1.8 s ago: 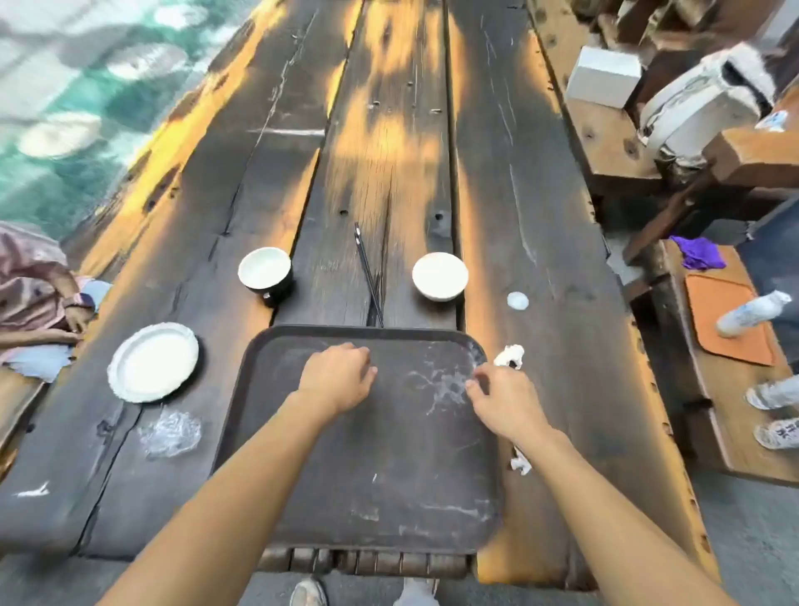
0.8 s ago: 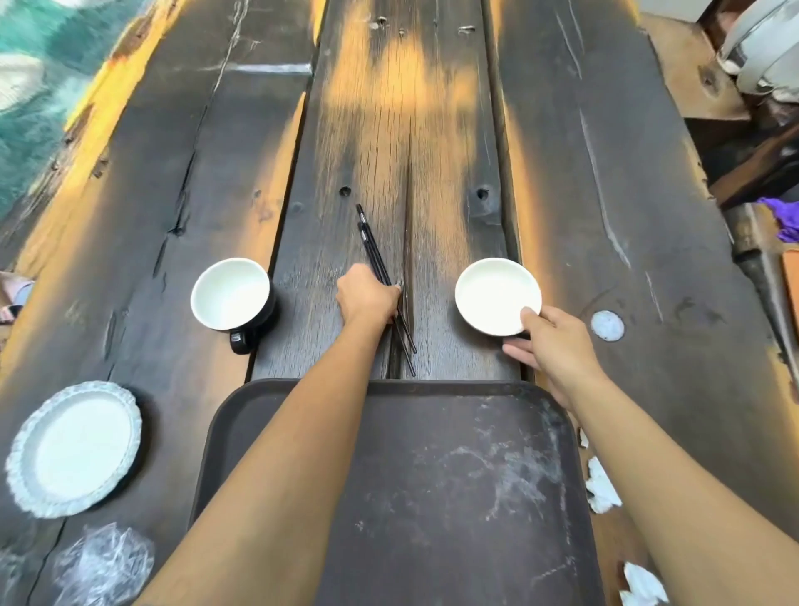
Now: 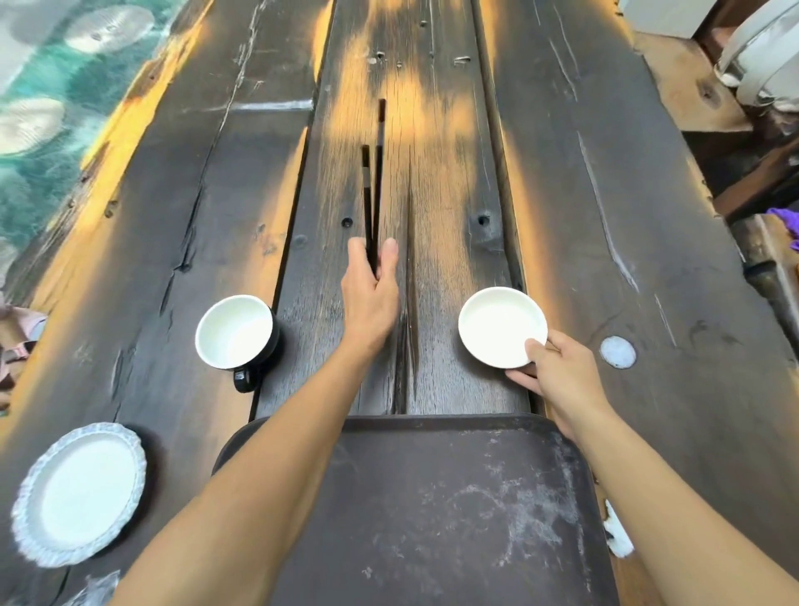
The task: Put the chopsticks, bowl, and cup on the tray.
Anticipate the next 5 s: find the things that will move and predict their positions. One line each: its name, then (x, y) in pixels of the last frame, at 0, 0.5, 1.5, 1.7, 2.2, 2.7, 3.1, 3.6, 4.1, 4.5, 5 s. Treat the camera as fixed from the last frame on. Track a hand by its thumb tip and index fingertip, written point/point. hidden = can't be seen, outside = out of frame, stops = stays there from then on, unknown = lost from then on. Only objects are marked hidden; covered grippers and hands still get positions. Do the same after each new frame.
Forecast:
pair of black chopsticks: (373, 212) (396, 248) (406, 454) (408, 447) (406, 442) (415, 446) (406, 445) (393, 449) stops
white bowl: (502, 327) (505, 337) (546, 463) (545, 465) (534, 462) (536, 455) (538, 457) (538, 464) stops
black cup with white interior: (237, 336) (237, 336) (237, 336) (237, 336) (237, 336) (237, 336) (237, 336) (237, 336) (237, 336) (236, 336) (247, 371)
white saucer with patterned rim: (79, 495) (79, 495) (79, 495) (79, 495) (79, 495) (79, 495) (79, 495) (79, 495) (100, 482) (92, 486) (172, 501)
left hand: (385, 242)/(379, 266) (396, 270)/(381, 311) (397, 464)/(406, 433) (379, 454)/(397, 433) (377, 455)/(382, 457) (398, 453)/(385, 463) (410, 449)/(389, 435) (221, 466)/(221, 447) (42, 517)/(32, 495) (33, 518)/(36, 511) (105, 540)/(113, 526)
right hand: (532, 343)/(530, 326) (534, 357)/(532, 337) (583, 497)/(578, 462) (581, 502)/(575, 467) (567, 499)/(566, 465) (572, 491)/(569, 461) (588, 484)/(609, 450) (403, 451)/(401, 424) (235, 394)/(255, 387) (233, 381)/(224, 391) (232, 428)/(239, 432)

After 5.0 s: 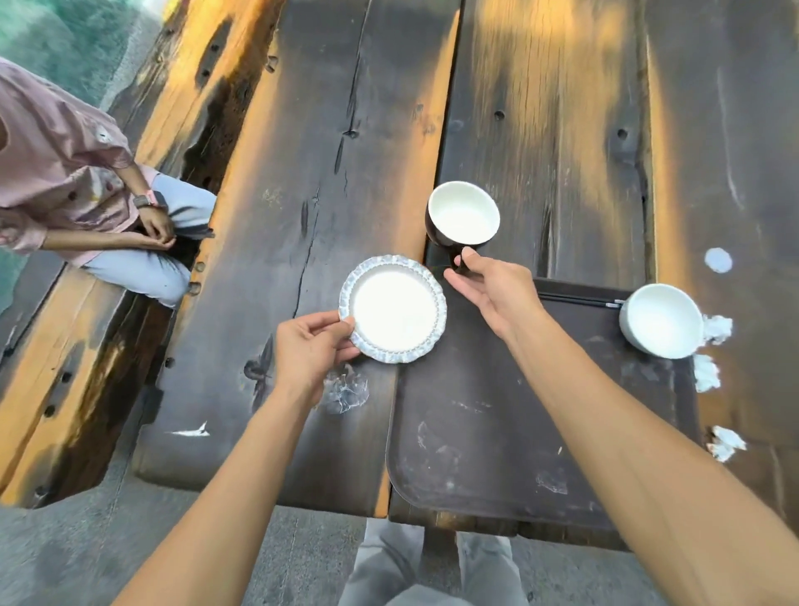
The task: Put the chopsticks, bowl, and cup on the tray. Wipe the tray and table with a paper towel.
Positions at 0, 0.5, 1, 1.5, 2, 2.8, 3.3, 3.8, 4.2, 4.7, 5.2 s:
black cup with white interior: (462, 217) (524, 296) (469, 335) (460, 331) stops
white saucer with patterned rim: (392, 309) (460, 339) (455, 338) stops
crumpled white paper towel: (717, 329) (717, 329) (717, 329) (717, 329) (717, 329) (717, 329) (717, 329) (717, 329) (716, 324) (673, 403) (638, 418)
crumpled white paper towel: (707, 372) (707, 372) (707, 372) (707, 372) (707, 372) (707, 372) (707, 372) (715, 381) (698, 334) (687, 393) (654, 413)
crumpled white paper towel: (725, 442) (725, 442) (725, 442) (725, 442) (725, 442) (725, 442) (739, 429) (712, 401) hidden hidden hidden
left hand: (350, 325)/(350, 319) (425, 361)/(420, 352) (415, 365)/(412, 362) (416, 361)/(414, 358) (419, 367)/(416, 368) (497, 423)/(505, 431) (614, 421)/(593, 361) stops
right hand: (460, 255)/(458, 261) (523, 342)/(516, 349) (472, 378)/(465, 378) (457, 373)/(457, 376) (454, 371)/(454, 374) (626, 406)/(617, 397) (735, 432)/(729, 416) (722, 404)/(702, 390) (718, 336)/(712, 317) (678, 416)/(676, 395) (646, 439)/(640, 400)

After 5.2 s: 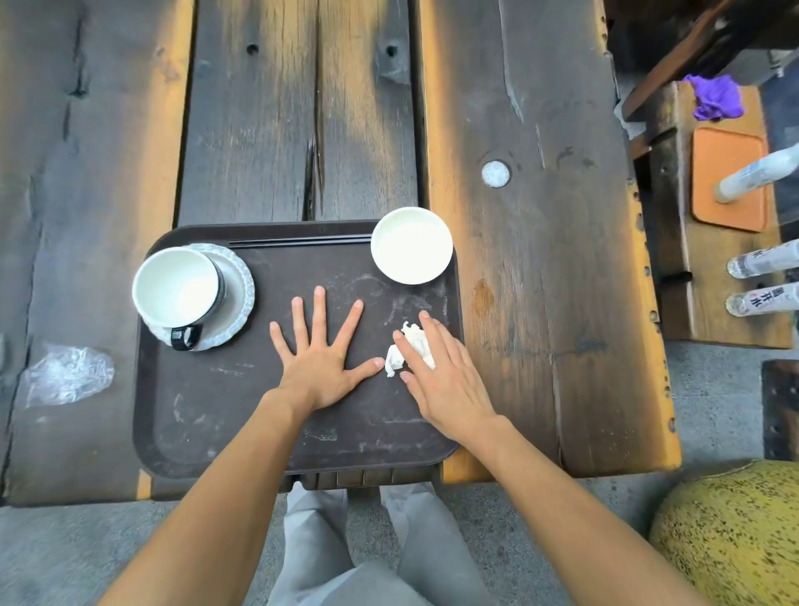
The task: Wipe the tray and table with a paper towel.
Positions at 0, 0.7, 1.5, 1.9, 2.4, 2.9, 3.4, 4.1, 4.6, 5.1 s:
crumpled clear plastic wrapper: (67, 375) (67, 375) (68, 376) (86, 370) (167, 388) (202, 389) (192, 395) (183, 393) (183, 393) hidden
crumpled white paper towel: (402, 351) (402, 345) (402, 345) (402, 345) (402, 345) (402, 345) (402, 345) (402, 349) (458, 279) (527, 172)
left hand: (382, 357)/(355, 301) (158, 388)/(162, 398) (77, 380)/(59, 338) (73, 380)/(70, 351) (148, 398)/(146, 388) (181, 396)/(171, 376) (176, 399)/(160, 364) (333, 387)/(336, 370) (364, 278)/(368, 272) (451, 183)/(444, 147)
right hand: (409, 370)/(404, 332) (248, 408)/(263, 344) (232, 415)/(257, 340) (233, 415)/(258, 339) (234, 414)/(255, 339) (251, 411)/(260, 341) (251, 411)/(259, 346) (413, 352)/(406, 348) (471, 276)/(462, 262) (539, 169)/(532, 162)

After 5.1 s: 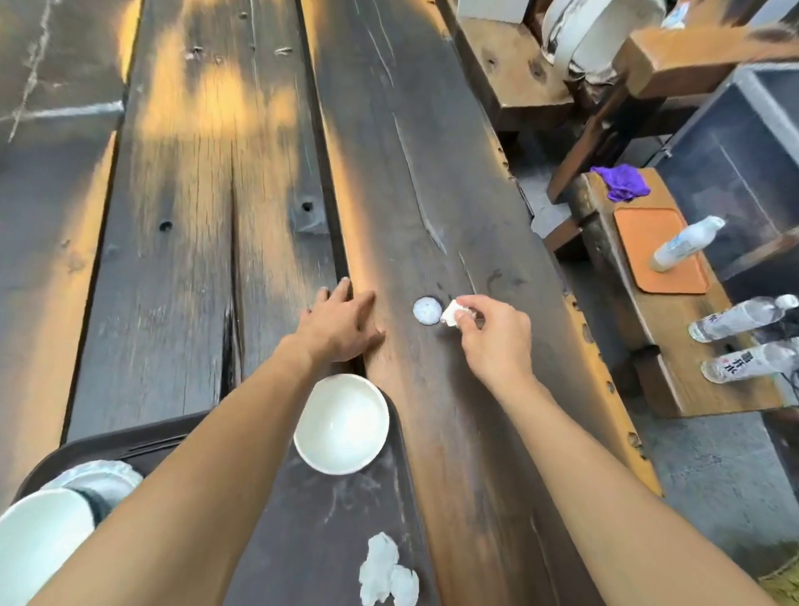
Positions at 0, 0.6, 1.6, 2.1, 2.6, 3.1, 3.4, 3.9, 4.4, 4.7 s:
crumpled white paper towel: (456, 312) (436, 298) (448, 374) (447, 356) (425, 356) (480, 278) (457, 327) (458, 331) (481, 320) (442, 357)
left hand: (382, 330)/(371, 291) (367, 303)/(368, 269) (357, 299)/(364, 267) (358, 298)/(364, 267) (357, 299)/(362, 268) (357, 299)/(362, 267) (358, 299)/(363, 267) (357, 298)/(363, 268) (348, 296)/(354, 272) (289, 356)/(290, 321)
right hand: (465, 312)/(457, 303) (448, 298)/(443, 295) (446, 364)/(448, 358) (462, 348)/(454, 340) (441, 345)/(432, 343) (491, 271)/(484, 269) (470, 316)/(463, 313) (467, 327)/(460, 324) (492, 320)/(486, 317) (457, 360)/(451, 359)

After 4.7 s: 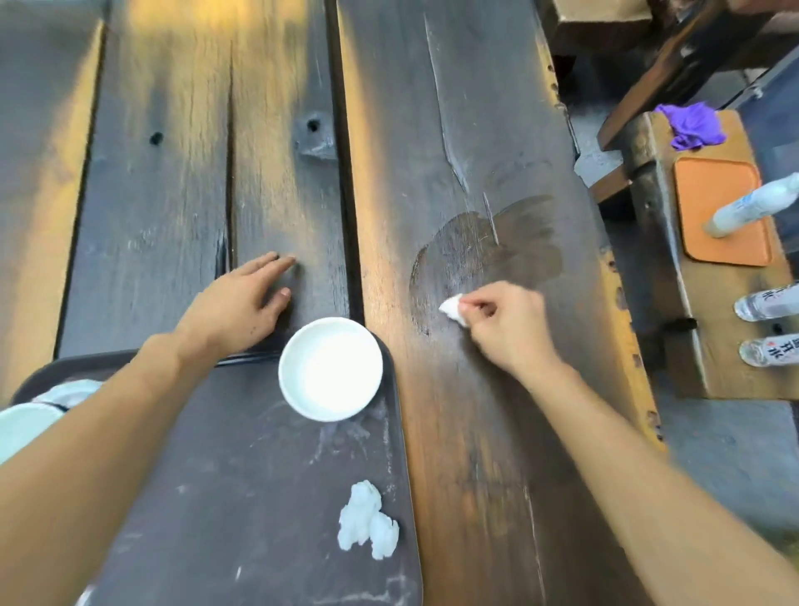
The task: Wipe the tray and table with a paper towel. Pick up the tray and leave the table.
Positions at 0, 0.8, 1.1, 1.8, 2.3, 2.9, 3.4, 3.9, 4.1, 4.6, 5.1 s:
dark brown tray: (206, 494) (206, 494) (206, 494) (232, 484) (247, 481) (241, 495) (247, 592) outside outside outside outside
crumpled white paper towel: (453, 309) (369, 425) (377, 421) (405, 419) stops
left hand: (283, 292)/(288, 255) (265, 524)/(258, 461) (256, 537)/(252, 470) outside outside/(3, 531) outside outside outside outside unknown
right hand: (467, 313)/(460, 312) (348, 472)/(347, 462) (349, 467)/(355, 437) (407, 449)/(402, 435) (404, 438)/(404, 436) (397, 451)/(398, 464) (391, 515)/(392, 524) outside outside outside unknown

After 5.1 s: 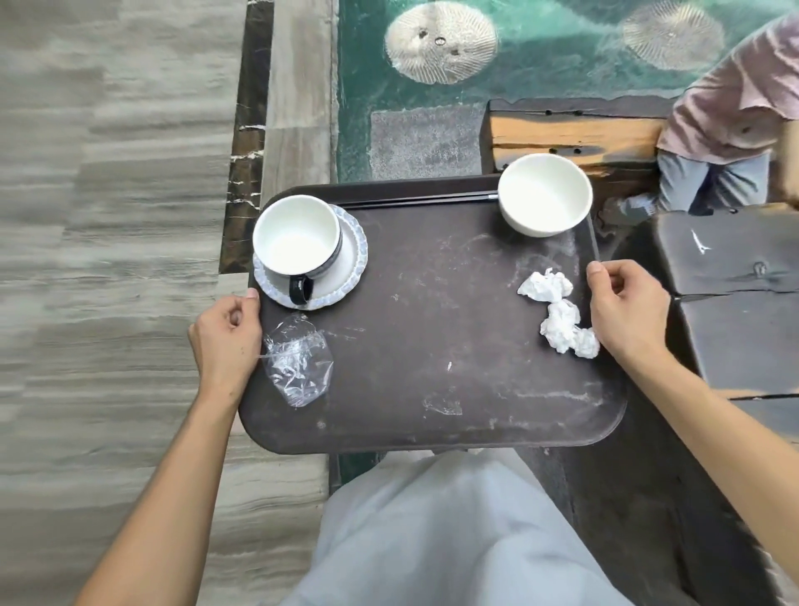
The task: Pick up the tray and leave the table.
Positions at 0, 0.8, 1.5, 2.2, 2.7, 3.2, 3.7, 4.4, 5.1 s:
dark brown tray: (431, 310) (429, 138) (401, 18) outside outside outside outside outside outside
left hand: (248, 290)/(243, 329) (277, 99)/(279, 138) outside outside outside outside outside outside outside
right hand: (597, 263)/(590, 276) (563, 52)/(559, 73) outside outside outside outside outside outside outside

